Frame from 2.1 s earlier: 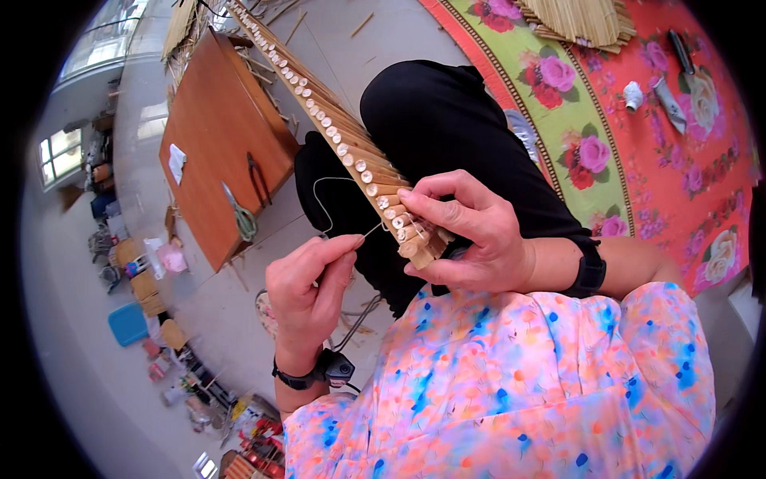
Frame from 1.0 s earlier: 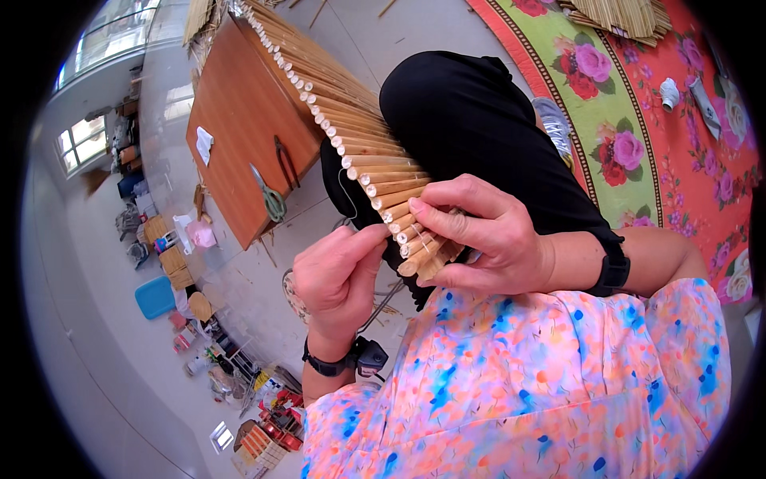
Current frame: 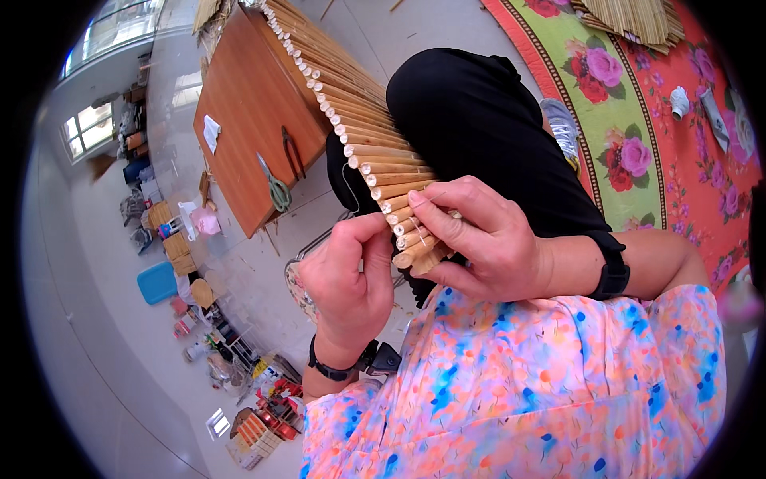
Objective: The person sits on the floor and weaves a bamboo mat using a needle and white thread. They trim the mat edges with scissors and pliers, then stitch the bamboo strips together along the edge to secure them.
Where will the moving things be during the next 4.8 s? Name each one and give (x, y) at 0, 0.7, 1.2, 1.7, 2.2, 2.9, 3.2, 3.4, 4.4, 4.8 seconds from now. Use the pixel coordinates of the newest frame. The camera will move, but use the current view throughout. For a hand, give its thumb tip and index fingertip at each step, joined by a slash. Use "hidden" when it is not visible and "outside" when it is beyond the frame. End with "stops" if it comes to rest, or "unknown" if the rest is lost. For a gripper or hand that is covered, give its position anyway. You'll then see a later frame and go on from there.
bamboo stick mat: (357, 117) (355, 120) (361, 124) (359, 105) (365, 107) (324, 59) (301, 44) (228, 17) (342, 28) (336, 25)
needle with white thread: (388, 220) (379, 220) (354, 228) (354, 228) (354, 228) (192, 182) hidden hidden hidden hidden
left hand: (372, 234)/(375, 226) (373, 227)/(368, 224) (330, 120)/(279, 103) (330, 102)/(267, 77) (338, 203)/(282, 130) (91, 204)/(77, 218) (104, 213)/(86, 233) (130, 190)/(101, 203) (414, 114)/(311, 58) (386, 127)/(296, 84)
right hand: (427, 267)/(414, 198) (422, 268)/(411, 201) (434, 250)/(408, 196) (432, 103)/(367, 87) (395, 143)/(327, 145) (298, 9)/outside outside unknown

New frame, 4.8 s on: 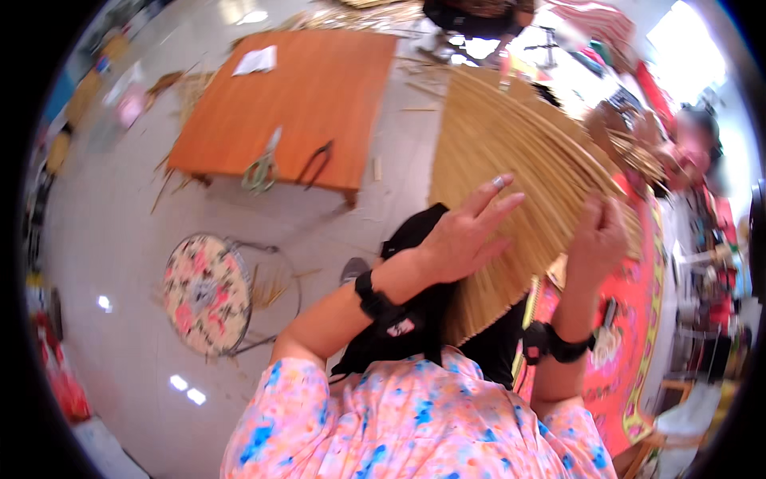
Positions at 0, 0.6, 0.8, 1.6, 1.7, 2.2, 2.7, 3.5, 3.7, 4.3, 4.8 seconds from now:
bamboo stick mat: (515, 180) (508, 175) (515, 173) (516, 167) (516, 167) (514, 161) (517, 188) (514, 174) stops
dark red-handled pliers: (316, 163) (320, 158) (324, 153) (536, 216) (538, 216) (534, 212) (442, 201) (328, 153) (330, 153) (323, 161) (323, 161)
needle with white thread: hidden hidden (562, 194) (569, 191) (570, 190) (565, 186) (465, 170) (526, 96) (506, 103) (535, 79) (556, 185)
left hand: (502, 242)/(519, 194) (322, 172)/(314, 159) (326, 167)/(323, 166) (520, 248)/(522, 237) (524, 250)/(525, 236) (522, 250)/(513, 243) (423, 237)/(411, 238) (328, 170)/(321, 161) (328, 171)/(321, 162) (372, 151)/(368, 133) (536, 194)/(541, 178)
right hand: (591, 189)/(588, 205) (586, 195)/(586, 216) (581, 190)/(574, 214) (585, 188)/(575, 209) (585, 187)/(574, 209) (570, 185)/(566, 208) (581, 189)/(577, 208) (538, 84)/(532, 80) (513, 100)/(509, 89) (577, 62)/(571, 68) (597, 206)/(617, 191)

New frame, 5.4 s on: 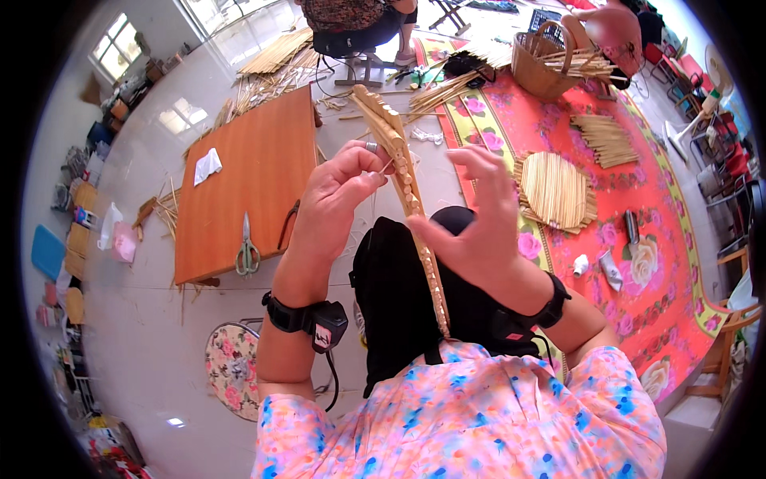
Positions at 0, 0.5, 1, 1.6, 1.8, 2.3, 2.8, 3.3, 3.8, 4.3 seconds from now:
bamboo stick mat: (409, 198) (406, 188) (419, 188) (419, 188) (419, 188) (419, 188) (419, 188) (418, 148) (430, 144) (422, 141)
needle with white thread: (385, 168) (269, 249) (238, 281) (403, 161) (407, 157) (180, 322) (283, 254) (357, 178) (356, 193) (368, 194)
left hand: (372, 174)/(379, 180) (189, 295)/(186, 303) (148, 333)/(149, 333) (372, 169)/(371, 166) (332, 185)/(335, 185) (120, 320)/(125, 327) (262, 237)/(248, 212) (345, 184)/(352, 185) (330, 160)/(340, 175) (340, 155)/(348, 171)
right hand: (433, 203)/(455, 153) (411, 200)/(429, 162) (434, 176)/(452, 139) (421, 163)/(420, 167) (456, 144)/(450, 146) (458, 139)/(459, 125) (389, 220)/(413, 167) (382, 195)/(406, 149) (405, 191)/(427, 152) (408, 186)/(425, 151)

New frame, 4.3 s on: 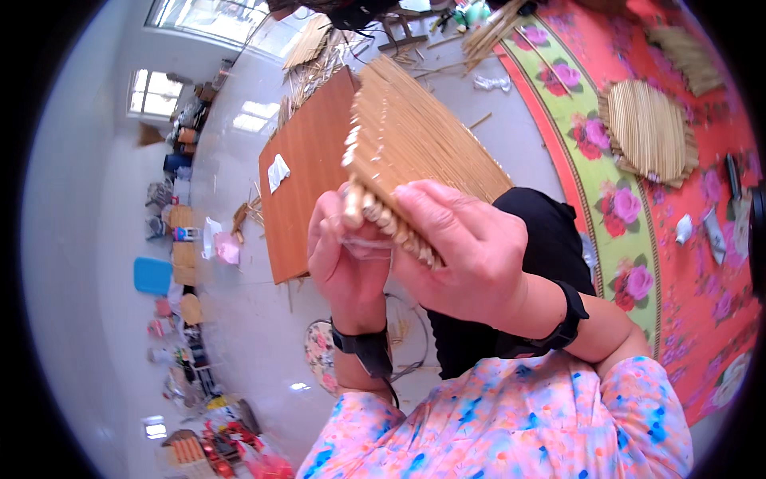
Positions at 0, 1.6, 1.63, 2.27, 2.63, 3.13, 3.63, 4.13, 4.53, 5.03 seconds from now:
bamboo stick mat: (419, 156) (413, 224) (413, 224) (413, 224) (413, 224) (413, 224) (413, 224) (413, 224) (402, 199) (400, 185)
needle with white thread: (365, 244) (287, 339) (283, 339) (309, 382) (322, 356) (378, 345) (263, 363) (279, 270) (380, 230) (394, 216)
left hand: (320, 213)/(337, 225) (209, 343)/(208, 322) (208, 345)/(206, 325) (223, 374)/(226, 334) (239, 338)/(242, 317) (359, 356)/(352, 350) (216, 355)/(217, 351) (281, 278)/(279, 276) (375, 231)/(364, 233) (383, 227)/(377, 221)
right hand: (409, 226)/(411, 186) (488, 367)/(462, 345) (483, 368)/(452, 346) (352, 378)/(344, 367) (394, 358)/(393, 361) (399, 344)/(402, 346) (396, 419)/(356, 404) (469, 240)/(471, 160) (440, 223)/(464, 169) (454, 207)/(471, 185)

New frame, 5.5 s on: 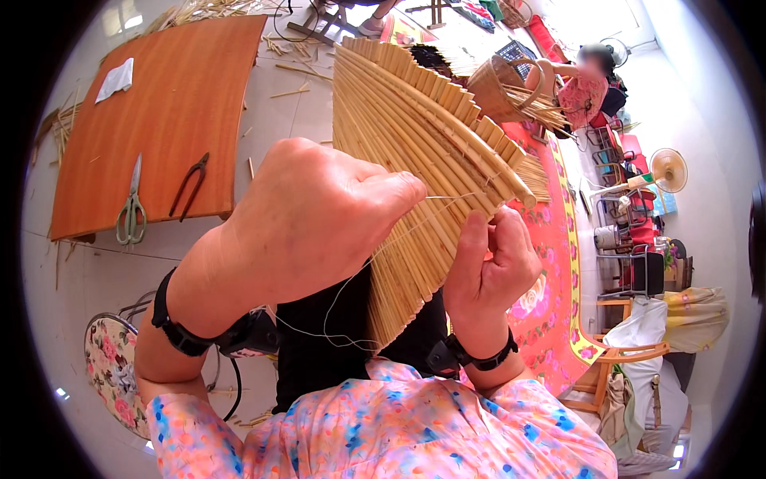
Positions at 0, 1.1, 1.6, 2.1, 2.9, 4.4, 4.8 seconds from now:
bamboo stick mat: (425, 162) (428, 163) (428, 161) (426, 153) (418, 155) (425, 182) (424, 162)
needle with white thread: (445, 198) (447, 202) (443, 201) (458, 195) (461, 194) (401, 196) (383, 209)
left hand: (379, 203)/(396, 192) (376, 212)/(399, 197) (398, 204)/(403, 194) (426, 198)/(434, 190) (419, 204)/(433, 193) (367, 199)/(374, 195) (368, 199)/(378, 193)
right hand: (465, 214)/(480, 208) (464, 217)/(480, 210) (457, 210)/(471, 200) (456, 209)/(470, 197) (465, 211)/(477, 205) (404, 243)/(454, 202) (401, 248)/(455, 207)

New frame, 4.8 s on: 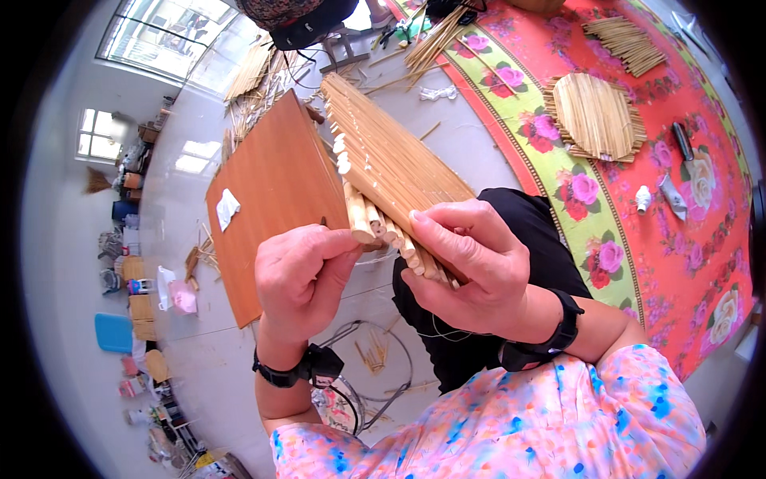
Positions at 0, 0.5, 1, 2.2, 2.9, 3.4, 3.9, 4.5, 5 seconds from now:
bamboo stick mat: (395, 174) (400, 168) (407, 162) (410, 161) (411, 153) (413, 152) (408, 169) (348, 237) (423, 193)
needle with white thread: (369, 248) (352, 274) (353, 270) hidden hidden hidden hidden (459, 470) (459, 470)
left hand: (353, 248)/(350, 243) (335, 259)/(336, 247) (339, 250)/(335, 245) (357, 240)/(344, 236) (353, 243)/(338, 233) (367, 228)/(342, 222) (275, 139)/(250, 132) (191, 264)/(184, 194) (372, 331)/(323, 283)
right hand: (415, 263)/(413, 217) (414, 265)/(416, 223) (419, 261)/(419, 218) (413, 262)/(413, 212) (413, 267)/(408, 213) (411, 263)/(411, 214) (426, 273)/(425, 204) (379, 307)/(329, 296) (550, 238)/(510, 230)

